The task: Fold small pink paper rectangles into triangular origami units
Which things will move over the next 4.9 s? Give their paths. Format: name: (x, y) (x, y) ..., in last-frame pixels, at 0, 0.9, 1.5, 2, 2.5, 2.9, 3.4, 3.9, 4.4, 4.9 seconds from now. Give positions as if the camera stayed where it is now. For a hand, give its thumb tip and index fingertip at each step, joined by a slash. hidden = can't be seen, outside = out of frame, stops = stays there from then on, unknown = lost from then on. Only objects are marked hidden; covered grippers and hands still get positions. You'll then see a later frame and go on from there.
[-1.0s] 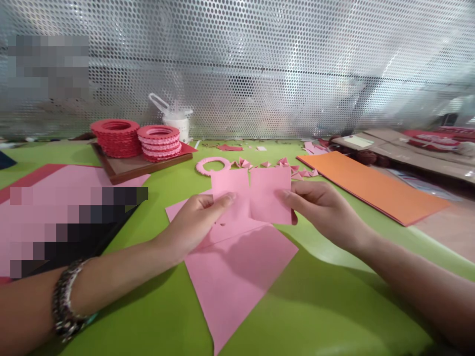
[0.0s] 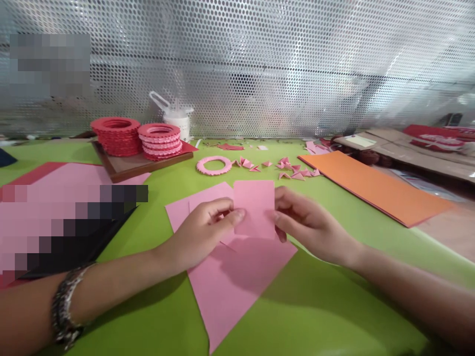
pink paper rectangle: (254, 209) (262, 237) (263, 243) (259, 238) (261, 239) (260, 237) (257, 226) (252, 217) (259, 227) (260, 236)
left hand: (243, 213)/(233, 230) (252, 233)/(253, 256) (262, 242)/(252, 264) (254, 232)/(241, 260) (254, 232)/(240, 258) (254, 232)/(241, 256) (252, 226)/(243, 250) (245, 215)/(229, 241) (252, 222)/(242, 247) (252, 222)/(251, 241)
right hand: (271, 214)/(267, 214) (267, 215)/(275, 225) (265, 219)/(269, 219) (263, 209)/(273, 238) (262, 214)/(277, 246) (256, 222)/(276, 250) (253, 230)/(270, 258) (250, 245)/(269, 265) (266, 230)/(256, 231) (262, 229)/(265, 241)

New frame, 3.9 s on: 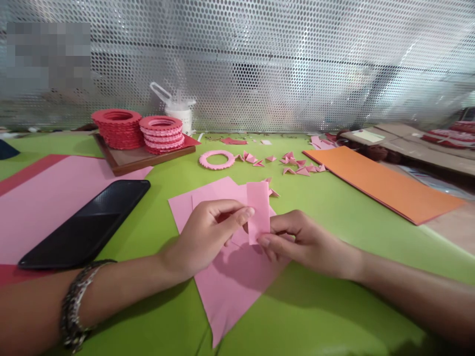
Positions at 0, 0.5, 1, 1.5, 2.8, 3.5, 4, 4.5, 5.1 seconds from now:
pink paper rectangle: (258, 213) (266, 223) (267, 232) (266, 232) (265, 224) (270, 232) (265, 237) (273, 231) (264, 223)
left hand: (252, 211)/(235, 236) (258, 218)/(248, 242) (259, 218)/(258, 236) (262, 232)/(265, 250) (250, 219)/(249, 235) (258, 231)/(251, 247) (260, 228)/(250, 251) (268, 233)/(277, 244) (256, 229)/(261, 219)
right hand: (257, 241)/(276, 261) (274, 225)/(263, 226) (269, 224)/(272, 237) (268, 228)/(277, 242) (265, 221)/(266, 230) (272, 222)/(271, 240) (269, 225)/(268, 243) (272, 243)/(263, 222) (287, 234)/(270, 237)

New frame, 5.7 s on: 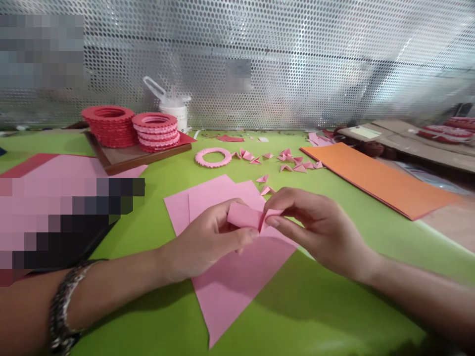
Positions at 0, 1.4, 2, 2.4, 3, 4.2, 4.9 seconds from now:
pink paper rectangle: (255, 218) (249, 212) (250, 213) (260, 237) (253, 224) (256, 239) (255, 242)
left hand: (256, 232)/(253, 235) (249, 221)/(251, 228) (252, 223)/(246, 234) (254, 246)/(248, 256) (252, 218)/(241, 241) (256, 225)/(252, 249) (254, 227)/(240, 251)
right hand: (266, 219)/(268, 224) (256, 227)/(263, 239) (255, 230)/(262, 245) (259, 227)/(261, 231) (280, 227)/(273, 238) (270, 251)/(267, 258) (259, 239)/(277, 260)

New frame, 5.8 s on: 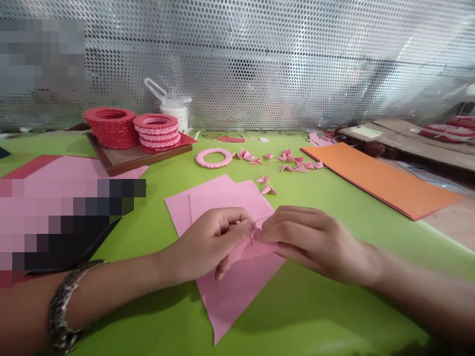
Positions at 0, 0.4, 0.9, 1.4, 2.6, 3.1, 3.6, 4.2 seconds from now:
pink paper rectangle: (253, 242) (250, 231) (251, 226) (250, 227) (249, 225) stops
left hand: (257, 224)/(248, 246) (262, 234)/(254, 251) (257, 231)/(253, 254) (259, 233)/(255, 257) (258, 230)/(251, 254) (252, 220)/(246, 248) (251, 212)/(246, 244) (261, 230)/(251, 252)
right hand: (269, 251)/(260, 245) (256, 232)/(262, 241) (267, 217)/(264, 232) (259, 226)/(260, 233) (261, 223)/(263, 231) (269, 225)/(269, 227) (281, 246)/(264, 250) (268, 247)/(263, 238)

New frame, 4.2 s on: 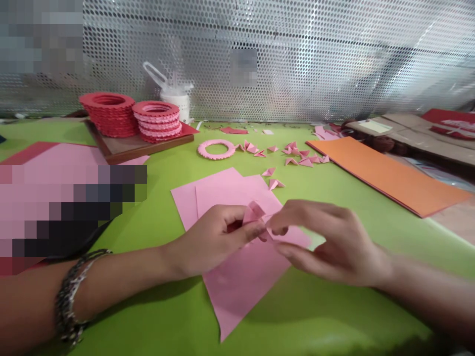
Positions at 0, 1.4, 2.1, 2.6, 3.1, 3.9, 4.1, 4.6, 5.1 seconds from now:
pink paper rectangle: (256, 217) (261, 224) (264, 223) (264, 224) (266, 226) (263, 219) (264, 218) (263, 226) (272, 225)
left hand: (267, 224)/(256, 246) (262, 221)/(255, 248) (265, 218)/(257, 250) (265, 223)/(275, 264) (272, 242)/(265, 263) (266, 224)/(270, 244) (266, 222)/(262, 247) (260, 235)/(265, 262) (269, 237)/(272, 258)
right hand: (276, 241)/(270, 232) (274, 233)/(278, 222) (282, 234)/(277, 243) (273, 232)/(272, 234) (278, 226)/(279, 231) (272, 225)/(280, 235) (273, 225)/(279, 235) (270, 242)/(275, 252) (267, 230)/(267, 222)

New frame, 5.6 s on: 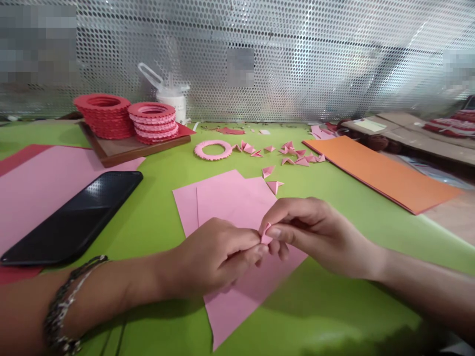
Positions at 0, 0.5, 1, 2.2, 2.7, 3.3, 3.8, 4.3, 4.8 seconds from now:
pink paper rectangle: (266, 233) (278, 173) (278, 168) stops
pink paper rectangle: hidden (237, 218) (237, 218) (256, 199) (251, 224) (246, 210) (255, 214) (261, 219) (259, 228)
left hand: (261, 248)/(250, 273) (271, 294)/(245, 300) (264, 292)/(247, 298) (248, 207)/(250, 205) (244, 195)/(248, 185) (231, 187)/(233, 179) (258, 208)/(258, 218) (257, 212)/(258, 230) (261, 226)/(256, 242)
right hand: (264, 236)/(266, 245) (271, 184)/(267, 171) (251, 236)/(239, 196) unknown

